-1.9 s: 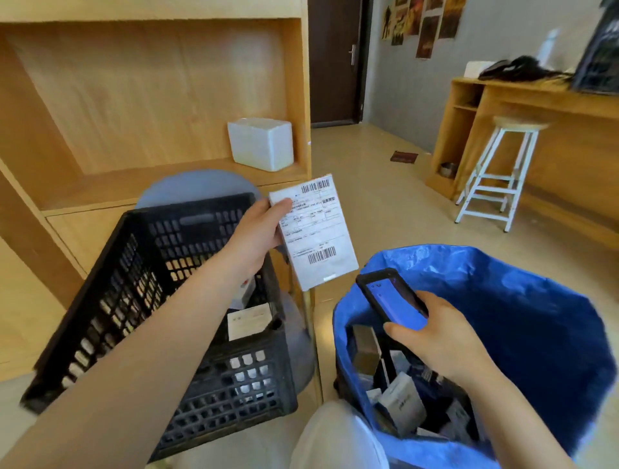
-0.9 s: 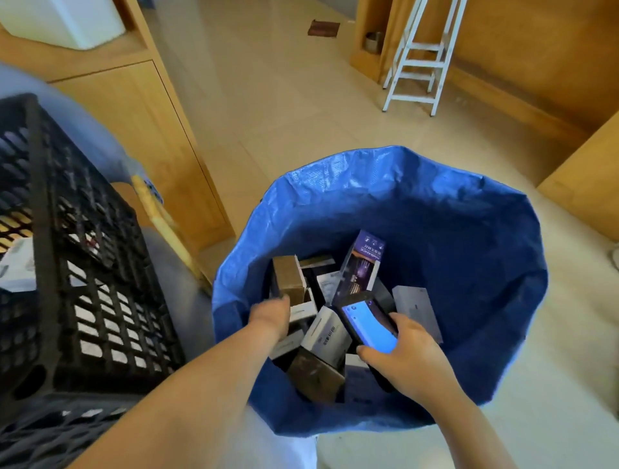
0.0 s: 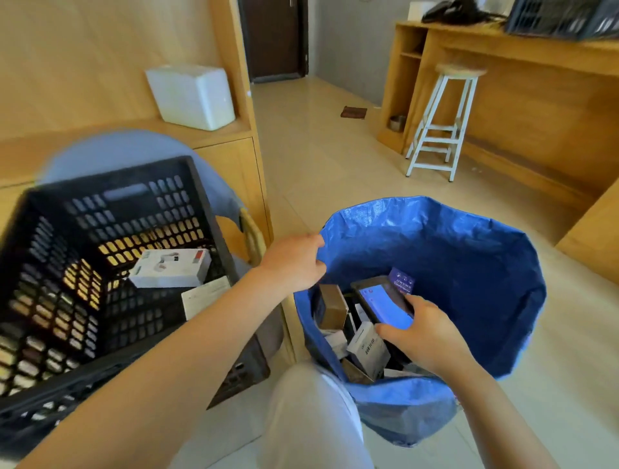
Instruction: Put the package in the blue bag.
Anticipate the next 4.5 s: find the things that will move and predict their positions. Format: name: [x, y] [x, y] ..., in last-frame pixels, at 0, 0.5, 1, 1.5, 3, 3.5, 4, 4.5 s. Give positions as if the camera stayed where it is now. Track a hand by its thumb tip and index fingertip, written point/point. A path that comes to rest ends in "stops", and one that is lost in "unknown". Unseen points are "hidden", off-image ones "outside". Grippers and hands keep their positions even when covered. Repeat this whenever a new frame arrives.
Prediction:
black handheld scanner with blue screen: [384, 305] [252, 267] [220, 277] [220, 282] [217, 278] [208, 283] [191, 292] [202, 291]
white labeled box with green mark: [206, 298] [206, 298] [206, 298] [192, 314] [119, 291] [98, 264] [99, 269] [104, 270]
left hand: [319, 258]/[321, 240] [163, 267]/[167, 255] [185, 309]/[184, 281] [180, 284]/[185, 297] [97, 299]/[118, 283] [80, 267]/[95, 260] [90, 278]/[97, 261] [91, 273]/[93, 258]
right hand: [376, 326]/[395, 311] [243, 292]/[265, 272] [209, 303]/[235, 275] [209, 307]/[235, 277] [206, 303]/[234, 278] [195, 310]/[219, 280] [178, 317]/[207, 292] [191, 317]/[213, 289]

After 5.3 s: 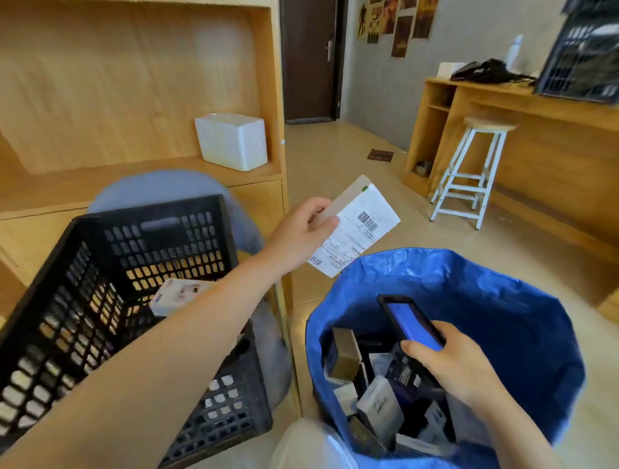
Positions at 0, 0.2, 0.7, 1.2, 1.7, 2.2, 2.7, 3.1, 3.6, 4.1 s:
black handheld scanner with blue screen: [412, 325] [445, 339] [432, 341] [426, 346] [423, 346] [430, 345] [369, 331] [234, 303] [214, 304] [217, 307]
white labeled box with green mark: [352, 226] [393, 262] [387, 313] [389, 324] [378, 333] stops
left hand: [336, 218]/[337, 209] [387, 256]/[385, 248] [376, 319]/[377, 312] [379, 325]/[377, 318] [369, 350]/[369, 337] [370, 327]/[368, 314] [322, 284]/[322, 260] [188, 303]/[189, 285] [195, 338]/[188, 330] [206, 346]/[204, 345]
right hand: [402, 345]/[416, 333] [434, 355]/[448, 346] [423, 350]/[439, 346] [417, 355]/[434, 355] [413, 356]/[431, 353] [419, 357]/[437, 354] [354, 353]/[378, 346] [217, 327]/[248, 309] [203, 327]/[226, 305] [204, 333]/[230, 306]

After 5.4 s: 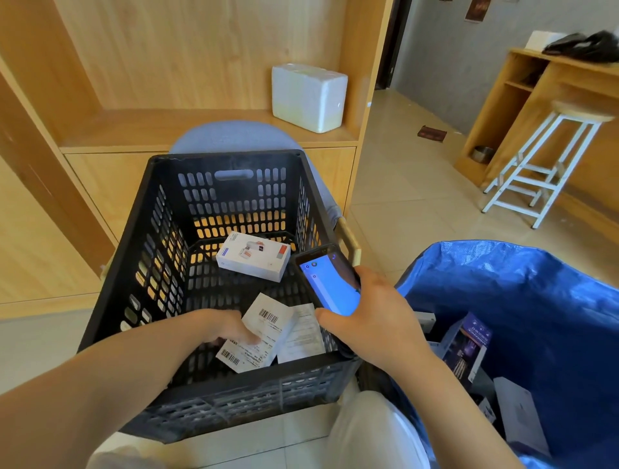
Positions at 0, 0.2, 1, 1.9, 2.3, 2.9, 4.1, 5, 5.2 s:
black handheld scanner with blue screen: [329, 282] [330, 283] [333, 271] [333, 315] [429, 299] outside [578, 369] [342, 265] [341, 269]
white box with barcode label: [256, 334] [259, 336] [236, 283] [222, 243] [304, 200] [527, 327] [497, 414] stops
left hand: [260, 345]/[255, 333] [263, 345]/[255, 338] [237, 281]/[232, 276] [217, 247]/[199, 229] [294, 190]/[285, 184] [522, 322]/[508, 323] [495, 340]/[487, 322] [265, 288]/[262, 285] [275, 308]/[269, 300]
right hand: [317, 308]/[343, 282] [319, 310]/[344, 284] [323, 295]/[346, 278] [327, 344]/[339, 320] [423, 331]/[429, 318] outside [566, 385]/[589, 382] [332, 285]/[353, 272] [330, 289]/[351, 273]

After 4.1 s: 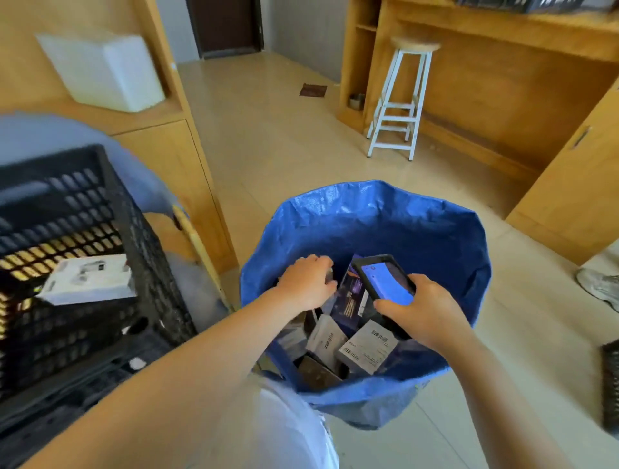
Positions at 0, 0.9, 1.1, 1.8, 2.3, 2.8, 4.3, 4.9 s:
black handheld scanner with blue screen: [386, 283] [104, 267] [106, 271] [110, 279] [108, 275] [107, 277] [58, 322] [31, 366]
white labeled box with hang tab: [49, 362] [49, 362] [49, 362] [84, 350] [15, 344] [76, 358] outside outside
left hand: [334, 279]/[330, 265] [74, 315]/[75, 312] [106, 330]/[106, 322] [131, 356]/[124, 324] [79, 349]/[83, 323] [118, 354]/[88, 339] outside outside
right hand: [376, 301]/[398, 290] [88, 296]/[130, 269] [91, 299]/[127, 271] [93, 311]/[130, 272] [91, 306]/[131, 272] [90, 309]/[133, 275] [42, 359]/[88, 319] [10, 412]/[68, 360]

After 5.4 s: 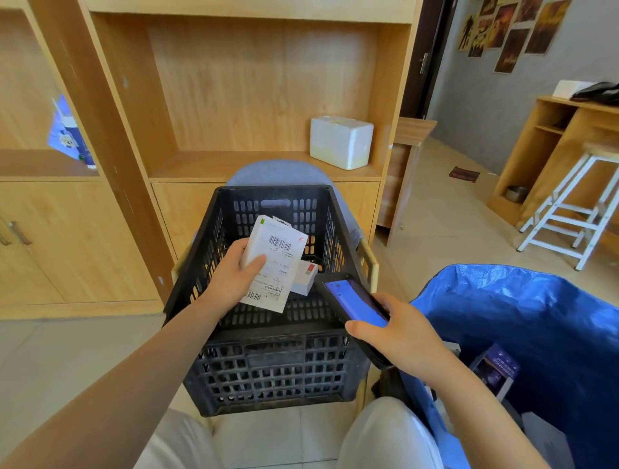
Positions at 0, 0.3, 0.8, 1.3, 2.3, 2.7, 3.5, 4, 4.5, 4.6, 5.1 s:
black handheld scanner with blue screen: [353, 303] [437, 299] [586, 372] [541, 384] [511, 342] [385, 271] [304, 269] stops
white labeled box with hang tab: [273, 263] [340, 236] [498, 315] [460, 352] [434, 379] stops
white earbuds box with red mark: [303, 277] [303, 277] [303, 277] [303, 277] [303, 277] [303, 277] [286, 265] [288, 272] [272, 296] [267, 308] [265, 306]
left hand: [263, 253]/[258, 239] [317, 222]/[321, 214] [472, 305]/[472, 300] [445, 362]/[442, 350] [445, 279]/[446, 261] [307, 249]/[308, 230] [268, 275]/[273, 256] [281, 287]/[291, 256] [283, 302]/[274, 286] [283, 301]/[268, 303] [273, 292]/[270, 284]
right hand: [345, 321]/[358, 308] [431, 320]/[440, 313] [572, 383]/[591, 384] [531, 396]/[550, 390] [500, 357]/[521, 354] [373, 288]/[394, 284] [298, 283]/[316, 272] stops

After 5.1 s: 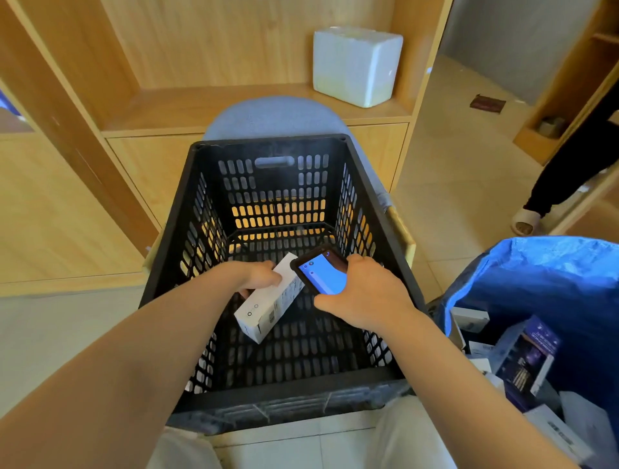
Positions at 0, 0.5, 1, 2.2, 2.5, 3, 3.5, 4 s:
black handheld scanner with blue screen: [322, 272] [323, 272] [324, 259] [372, 398] [419, 385] outside outside outside
white earbuds box with red mark: [270, 298] [267, 292] [245, 246] [242, 252] [249, 237] [481, 226] [493, 314] [453, 354]
left hand: [278, 281]/[273, 267] [277, 297]/[258, 267] [254, 241]/[244, 236] [231, 252]/[214, 238] [234, 232]/[222, 223] [512, 213]/[482, 207] [523, 326]/[509, 303] [466, 369]/[466, 341]
right hand: [313, 296]/[340, 273] [313, 297]/[341, 272] [314, 288]/[343, 269] [366, 446]/[388, 401] [415, 433]/[424, 385] outside outside [609, 414]/outside

